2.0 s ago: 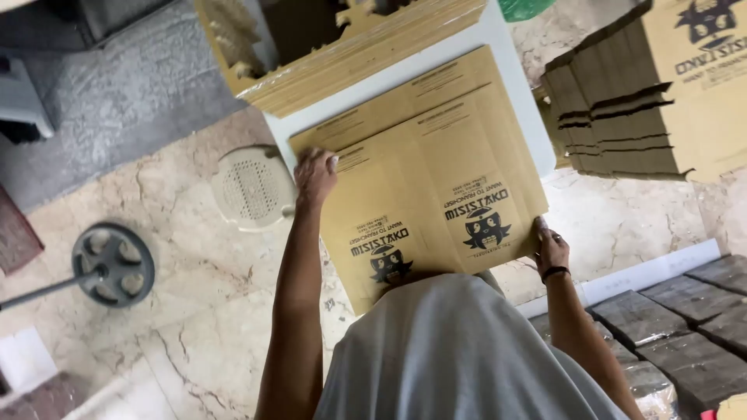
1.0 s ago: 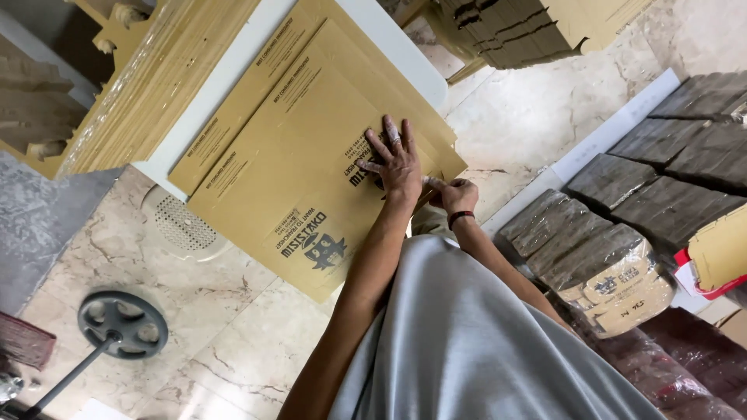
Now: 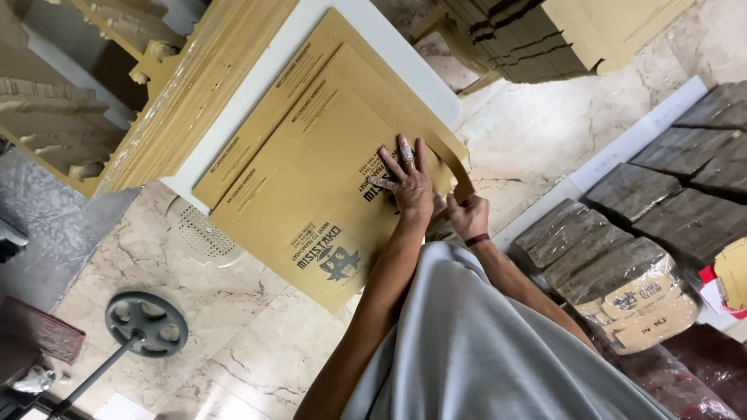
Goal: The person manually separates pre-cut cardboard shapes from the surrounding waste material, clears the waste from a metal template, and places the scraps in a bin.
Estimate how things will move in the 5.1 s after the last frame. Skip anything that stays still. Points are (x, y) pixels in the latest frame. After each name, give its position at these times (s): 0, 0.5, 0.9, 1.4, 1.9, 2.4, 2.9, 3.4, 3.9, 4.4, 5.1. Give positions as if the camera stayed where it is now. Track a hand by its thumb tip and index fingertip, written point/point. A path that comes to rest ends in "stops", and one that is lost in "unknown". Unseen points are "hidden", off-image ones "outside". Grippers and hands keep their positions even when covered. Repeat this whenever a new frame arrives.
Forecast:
bunch of printed die-cut cardboard sheets: (340, 177) (343, 178) (335, 181) (333, 184) (333, 183) (334, 183) (332, 196) (329, 189) (328, 188) (324, 189) (330, 184)
left hand: (428, 189)/(417, 142) (421, 166)/(394, 124) (398, 164)/(392, 108) (405, 128)/(353, 100) (405, 133)/(361, 101) (400, 145)/(359, 104) (387, 149)/(370, 99) (398, 142)/(387, 118) (364, 77)/(362, 65) (356, 79)/(355, 69) (353, 88)/(360, 74)
right hand: (450, 194)/(449, 205) (447, 160)/(458, 167) (414, 147)/(420, 167) (411, 133)/(420, 155) (402, 135)/(407, 155) (416, 114)/(418, 141) (389, 110)/(409, 117) (376, 89)/(391, 95) (354, 57)/(364, 85) (348, 70)/(361, 95) (353, 75)/(373, 94)

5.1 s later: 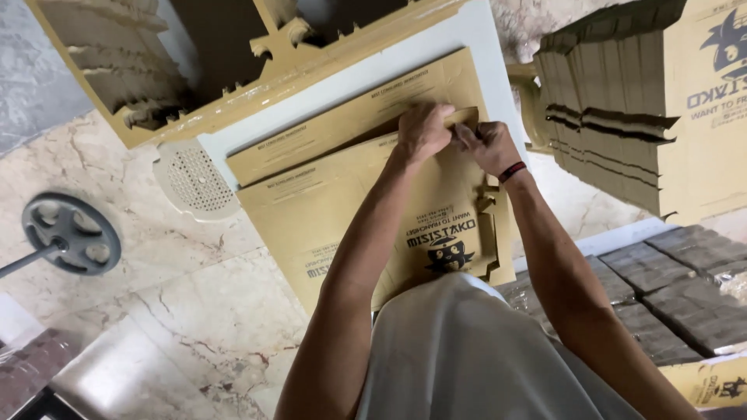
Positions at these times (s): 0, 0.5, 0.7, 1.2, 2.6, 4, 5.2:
bunch of printed die-cut cardboard sheets: (381, 215) (377, 214) (380, 226) (392, 216) (385, 242) (378, 230) (351, 244)
left hand: (443, 131)/(454, 118) (441, 147)/(450, 82) (358, 175)/(331, 152) (327, 307)/(326, 299) (369, 286)/(367, 241) (296, 279)/(309, 283) (318, 260)/(326, 264)
right hand: (457, 126)/(467, 153) (459, 120)/(465, 134) (521, 98)/(523, 96) (478, 272)/(469, 272) (361, 305)/(379, 300) (337, 278)/(348, 283) (273, 277)/(314, 270)

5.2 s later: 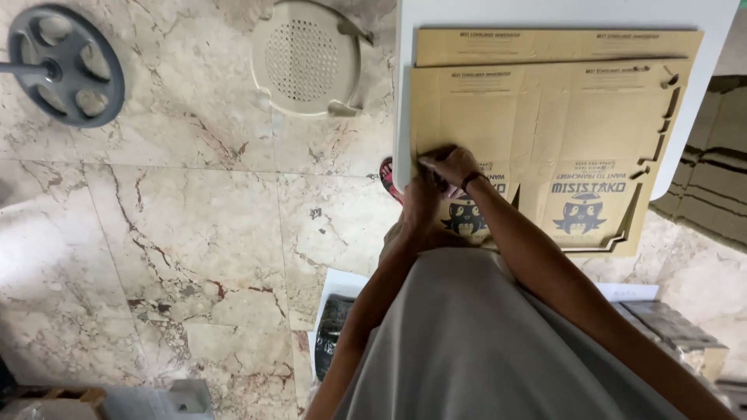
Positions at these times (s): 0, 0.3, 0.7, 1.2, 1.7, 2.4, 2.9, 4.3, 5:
bunch of printed die-cut cardboard sheets: (533, 156) (530, 154) (536, 152) (534, 147) (536, 151) (533, 154) (533, 155) (545, 146) (540, 145)
left hand: (437, 175)/(437, 185) (423, 166)/(426, 186) (420, 164)/(428, 183) (419, 148)/(435, 169) (420, 153)/(436, 171) (423, 168)/(428, 177) (418, 161)/(435, 160) (507, 152)/(515, 126) (506, 150)/(510, 93)
right hand: (408, 167)/(437, 182) (427, 159)/(444, 181) (422, 163)/(444, 181) (416, 151)/(437, 180) (410, 126)/(424, 137) (438, 135)/(437, 141) (528, 201)/(534, 221) (529, 181)/(514, 195) (537, 178)/(521, 194)

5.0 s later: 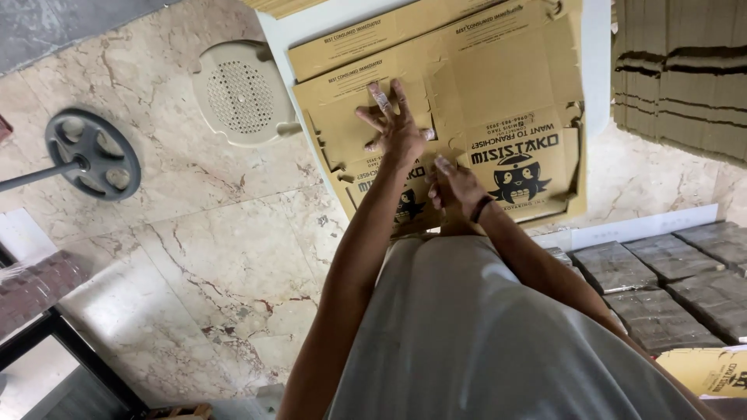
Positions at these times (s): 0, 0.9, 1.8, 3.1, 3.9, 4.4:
left hand: (418, 136)/(394, 82) (416, 153)/(390, 106) (401, 156)/(394, 109) (456, 142)/(467, 148) (436, 144)/(449, 157) (445, 130)/(456, 144)
right hand: (444, 159)/(435, 178) (426, 168)/(424, 186) (433, 162)/(432, 178) (460, 138)/(478, 156) (444, 133)/(463, 141) (452, 139)/(457, 138)

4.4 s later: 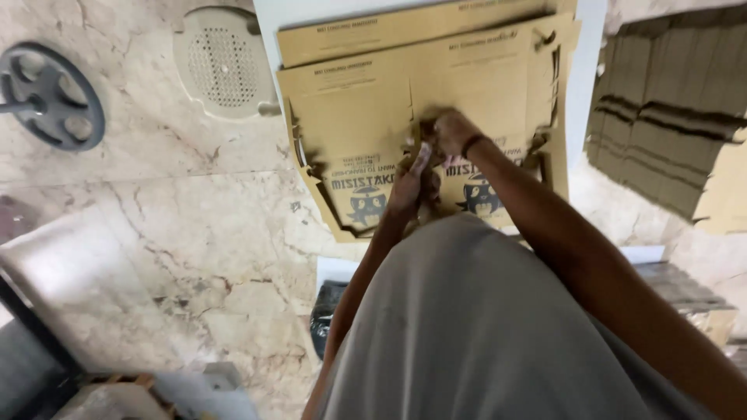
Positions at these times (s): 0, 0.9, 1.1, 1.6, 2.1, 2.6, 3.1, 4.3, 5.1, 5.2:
bunch of printed die-cut cardboard sheets: (430, 131) (420, 147) (418, 144) (417, 149) (417, 167) (386, 183) (412, 191) (497, 213) (518, 188) (542, 202)
left hand: (427, 148)/(435, 163) (443, 219)/(431, 213) (425, 240)/(417, 235) (381, 108)/(370, 66) (340, 126)/(338, 98) (302, 191)/(288, 166) (339, 237)/(333, 222) (421, 233)/(427, 227) (523, 251)/(516, 247) (554, 256)/(547, 253)
right hand: (433, 154)/(438, 154) (518, 185)/(516, 223) (517, 225)/(524, 232) (444, 218)/(438, 212) (440, 230)/(444, 229) (446, 200)/(457, 197) (481, 177)/(493, 166) (593, 248)/(599, 256) (544, 319)/(564, 262) (519, 322)/(580, 285)

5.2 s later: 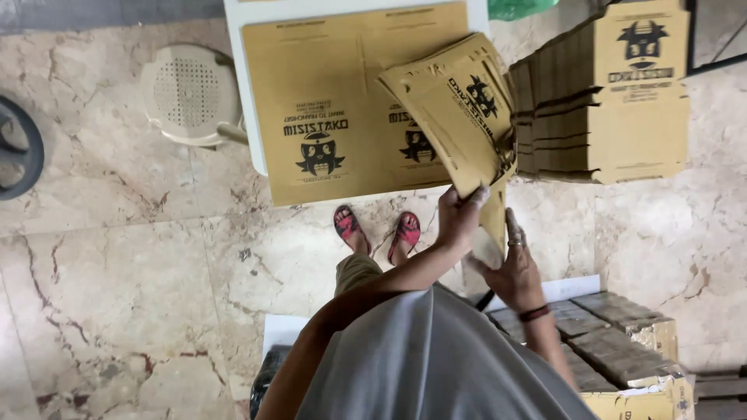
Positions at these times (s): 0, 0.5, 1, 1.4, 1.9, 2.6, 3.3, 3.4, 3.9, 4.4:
bunch of printed die-cut cardboard sheets: (465, 134) (646, 211) (654, 287) (596, 232) (380, 82) (376, 129) (367, 118) (372, 130) (380, 125) (390, 132)
left hand: (485, 189)/(480, 193) (716, 203)/(674, 150) (458, 192)/(464, 125) (409, 178)/(414, 172) (199, 121)/(215, 124) (288, 198)/(280, 178) (268, 186)/(254, 177) (277, 200)/(261, 184) (233, 185)/(231, 175) (204, 170)/(207, 140)
right hand: (465, 255)/(509, 202) (722, 241)/(727, 220) outside outside (572, 105)/(544, 84) (414, 202)/(421, 177) (477, 168)/(488, 171) (477, 170)/(487, 173) (491, 178)/(498, 180) (482, 176)/(488, 177)

